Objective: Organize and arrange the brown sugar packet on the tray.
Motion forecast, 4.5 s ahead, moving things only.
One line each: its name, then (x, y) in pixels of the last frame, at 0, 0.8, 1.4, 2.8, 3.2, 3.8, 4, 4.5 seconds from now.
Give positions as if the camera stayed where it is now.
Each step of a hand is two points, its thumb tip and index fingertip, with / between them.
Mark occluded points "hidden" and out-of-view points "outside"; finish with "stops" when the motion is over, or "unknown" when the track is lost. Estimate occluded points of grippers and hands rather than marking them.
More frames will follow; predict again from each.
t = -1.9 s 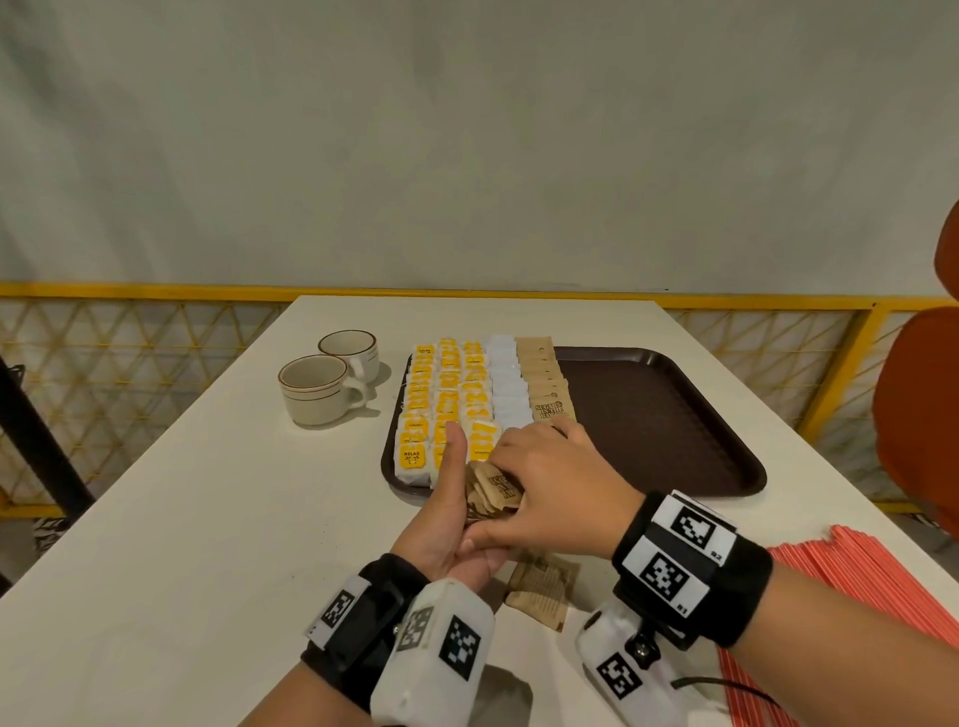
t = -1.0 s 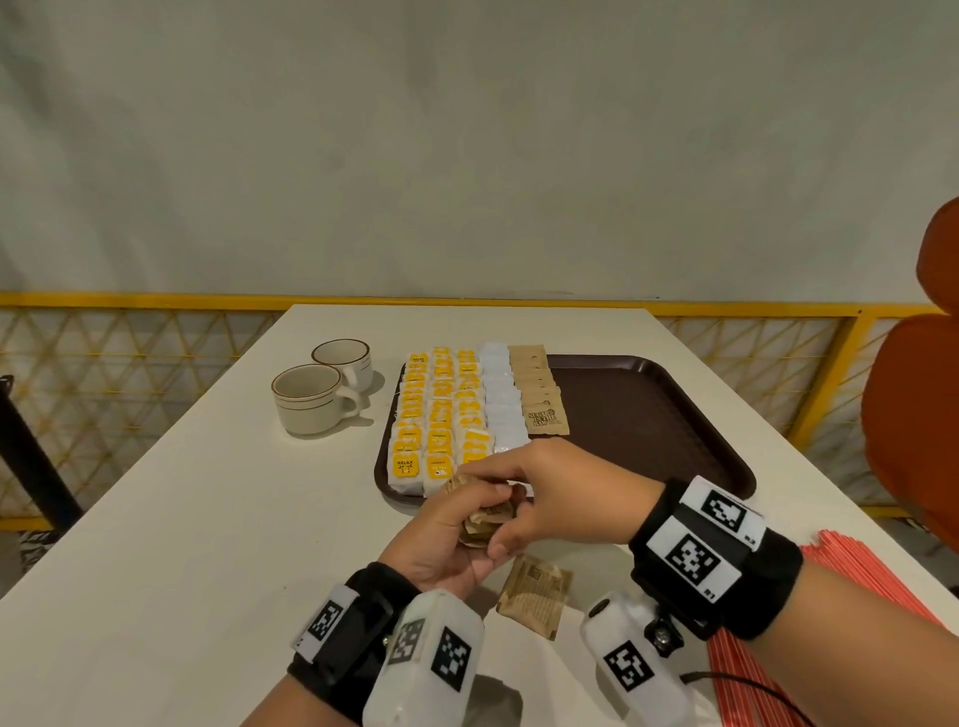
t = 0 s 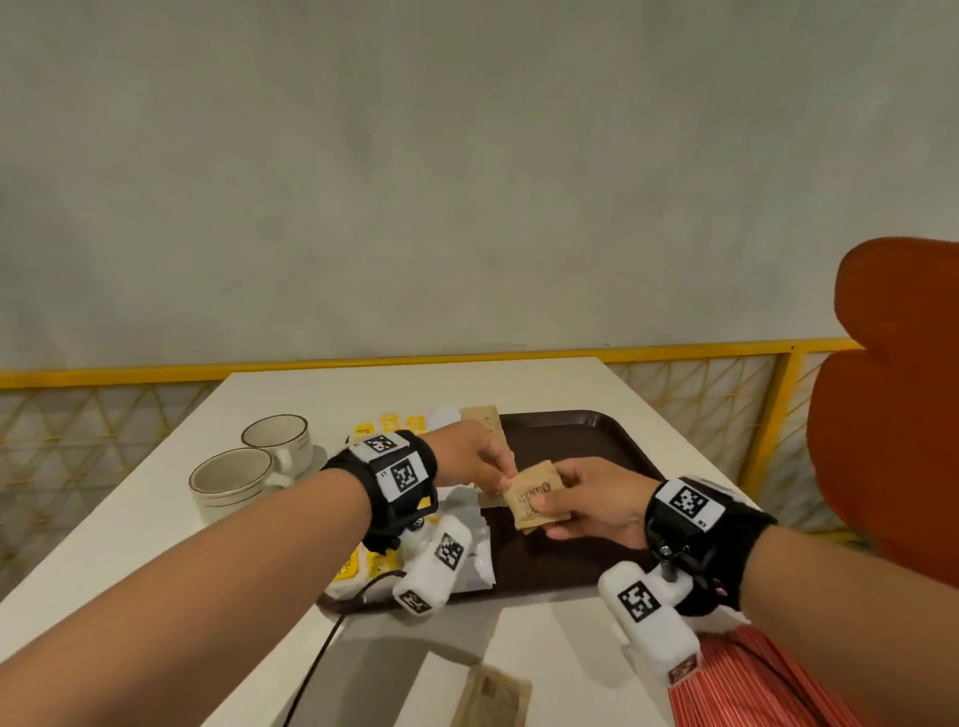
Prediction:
stack of brown sugar packets: (533, 496) (504, 492) (509, 512) (516, 526) (513, 521) (518, 539) stops
left hand: (508, 481)/(516, 480) (489, 464)/(491, 465) (493, 461)/(494, 463) (497, 499)/(485, 492) unknown
right hand: (531, 503)/(520, 489) (500, 499)/(513, 499) (526, 525)/(533, 495) (535, 523)/(539, 499) (525, 493)/(536, 486) (528, 479)/(528, 481) (520, 484)/(518, 484) (518, 485)/(522, 488)

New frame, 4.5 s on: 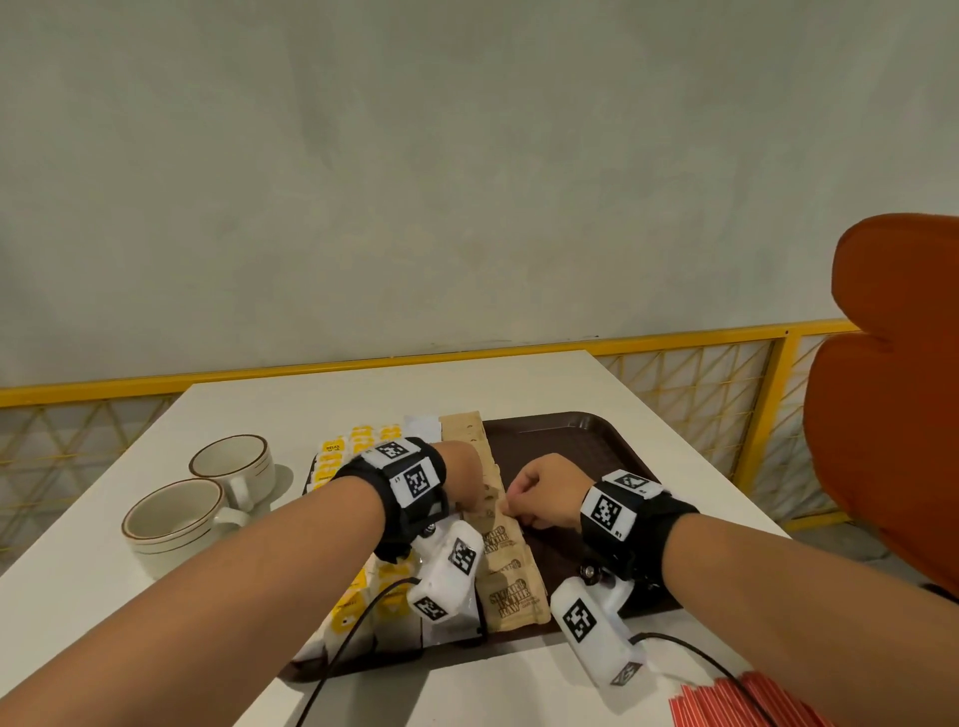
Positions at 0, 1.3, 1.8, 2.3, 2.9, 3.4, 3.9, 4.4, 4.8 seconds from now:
stack of brown sugar packets: (509, 574) (499, 584) (506, 566) (499, 547) (498, 552) (494, 542) (494, 559) (495, 551) (495, 546)
single brown sugar packet: hidden hidden hidden hidden hidden outside outside (524, 581) (507, 566)
left hand: (477, 498)/(468, 497) (467, 506)/(452, 493) (472, 485)/(456, 471) (463, 471)/(475, 481) (478, 501)/(487, 503) (481, 499)/(488, 496) (440, 551)/(454, 554) (497, 589)/(512, 552) (490, 578)/(490, 554)
right hand: (504, 506)/(509, 511) (526, 624)/(508, 594) (518, 594)/(504, 565) (540, 526)/(523, 505) (522, 560)/(529, 537) (507, 565)/(528, 551) outside (514, 576)/(478, 558) (522, 561)/(512, 531)

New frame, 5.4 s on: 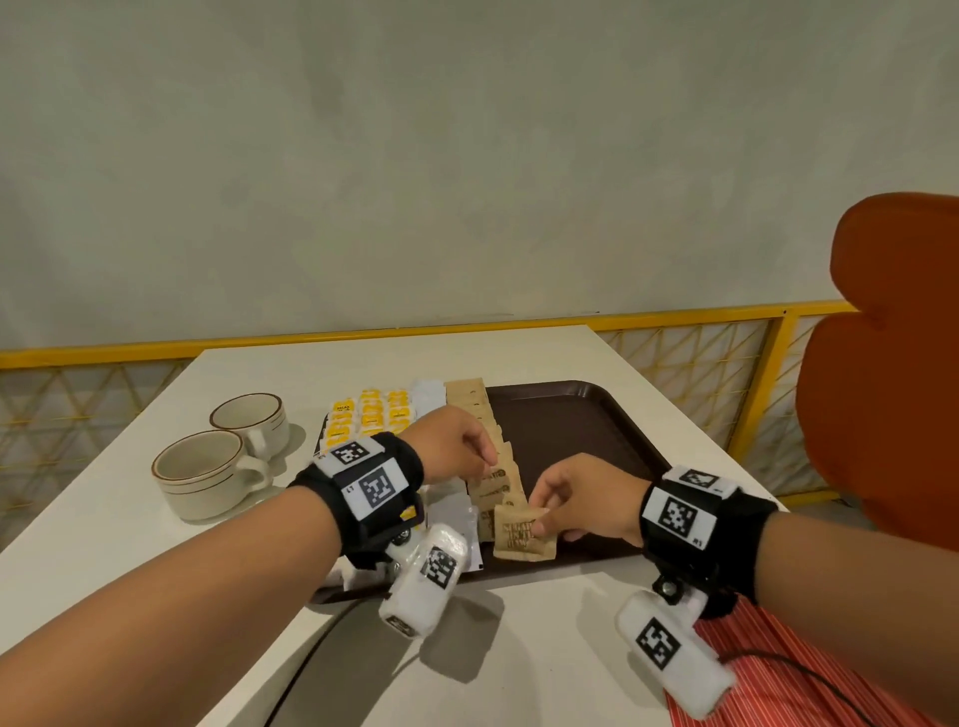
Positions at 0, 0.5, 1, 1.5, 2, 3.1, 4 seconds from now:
left hand: (491, 467)/(497, 465) (467, 462)/(475, 464) (474, 472)/(481, 475) (468, 454)/(475, 458) (466, 454)/(472, 453) (464, 440)/(463, 444) (377, 379)/(371, 393)
right hand: (533, 533)/(531, 518) (533, 532)/(535, 508) (523, 483)/(524, 477) (524, 471)/(515, 464) (519, 462)/(506, 447) (513, 461)/(504, 448) (494, 432)/(483, 442)

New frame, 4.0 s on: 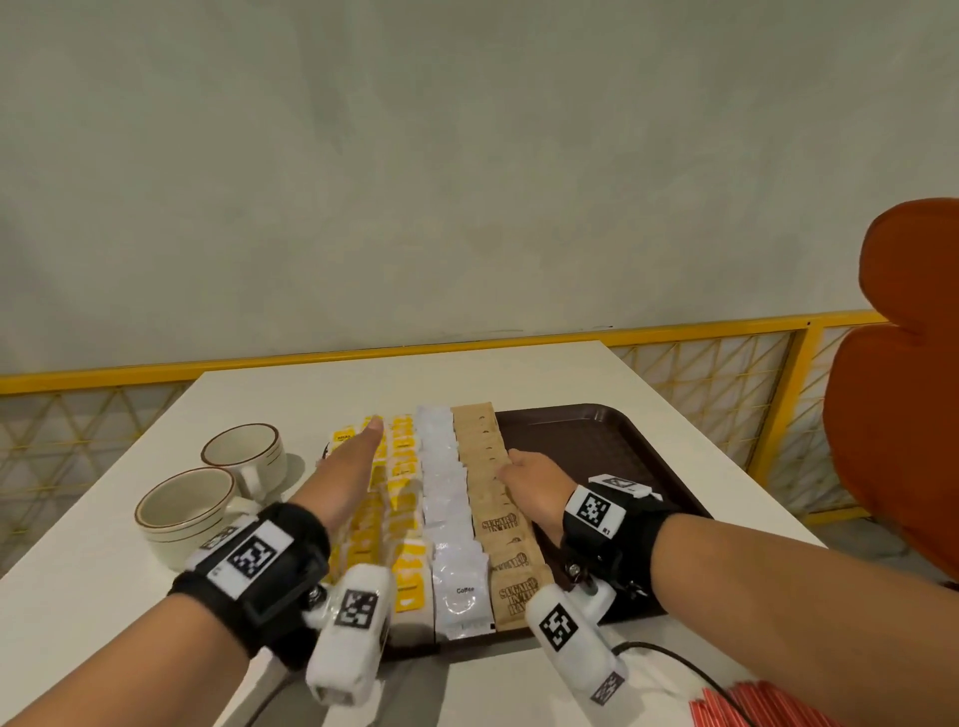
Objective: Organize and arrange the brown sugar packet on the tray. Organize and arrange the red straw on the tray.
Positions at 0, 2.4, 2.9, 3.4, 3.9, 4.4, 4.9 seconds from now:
thick bundle of red straws: (779, 708) hidden hidden hidden outside outside outside

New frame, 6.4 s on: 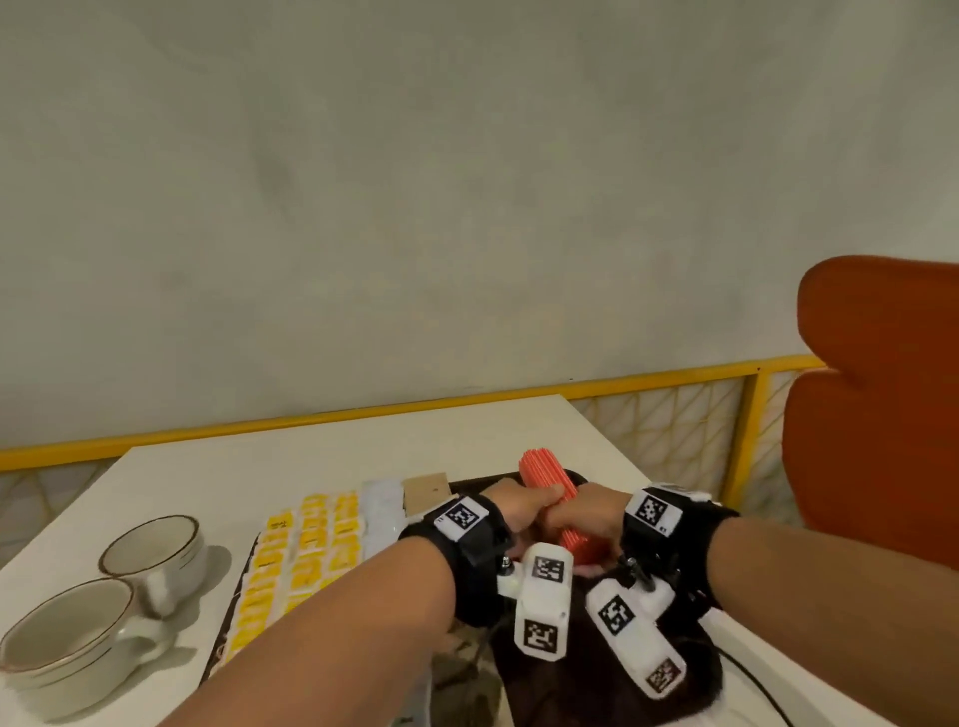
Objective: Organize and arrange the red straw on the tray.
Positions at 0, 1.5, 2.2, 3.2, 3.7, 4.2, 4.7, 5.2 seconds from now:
left hand: (562, 495)/(548, 506) (560, 558)/(554, 551) (560, 551)/(541, 505) outside outside/(515, 695) (530, 680)/(561, 643) outside outside
right hand: (547, 542)/(553, 540) (599, 551)/(601, 534) (603, 515)/(599, 493) outside outside outside/(458, 682) outside outside

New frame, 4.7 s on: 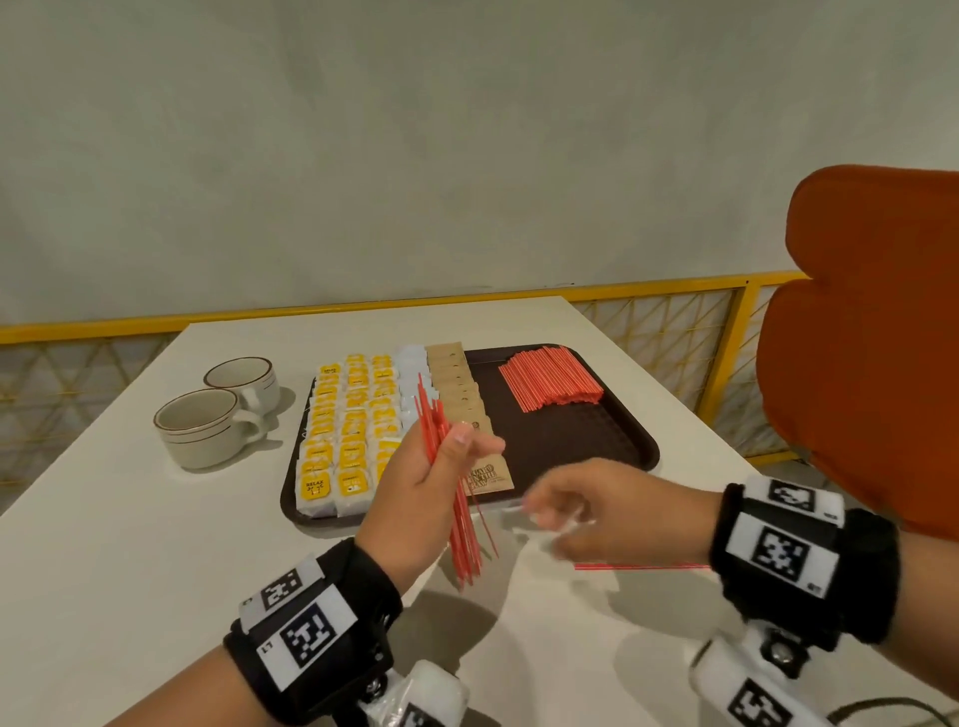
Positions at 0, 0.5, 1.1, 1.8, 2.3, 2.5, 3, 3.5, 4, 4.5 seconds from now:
thin bundle of red straws: (448, 484) (474, 502) (481, 484) (474, 526) (473, 449) (492, 390) (511, 376) (517, 391) (516, 386) (513, 381)
single red straw: (641, 567) (620, 569) (500, 494) hidden hidden hidden hidden hidden hidden hidden
left hand: (465, 417)/(492, 436) (522, 487)/(508, 496) (521, 499)/(520, 491) (487, 511)/(515, 507) (499, 392)/(526, 398) (522, 332)/(541, 359) (515, 373)/(512, 370) (504, 366)/(502, 366) (504, 371)/(513, 362) (506, 375)/(512, 369)
right hand: (547, 540)/(515, 503) (620, 552)/(623, 560) (493, 480)/(503, 471) (462, 463)/(424, 423) (489, 453)/(472, 406) (481, 435)/(473, 387) (507, 385)/(507, 382) (514, 379)/(521, 373) (548, 399)/(530, 402) (539, 395)/(517, 402)

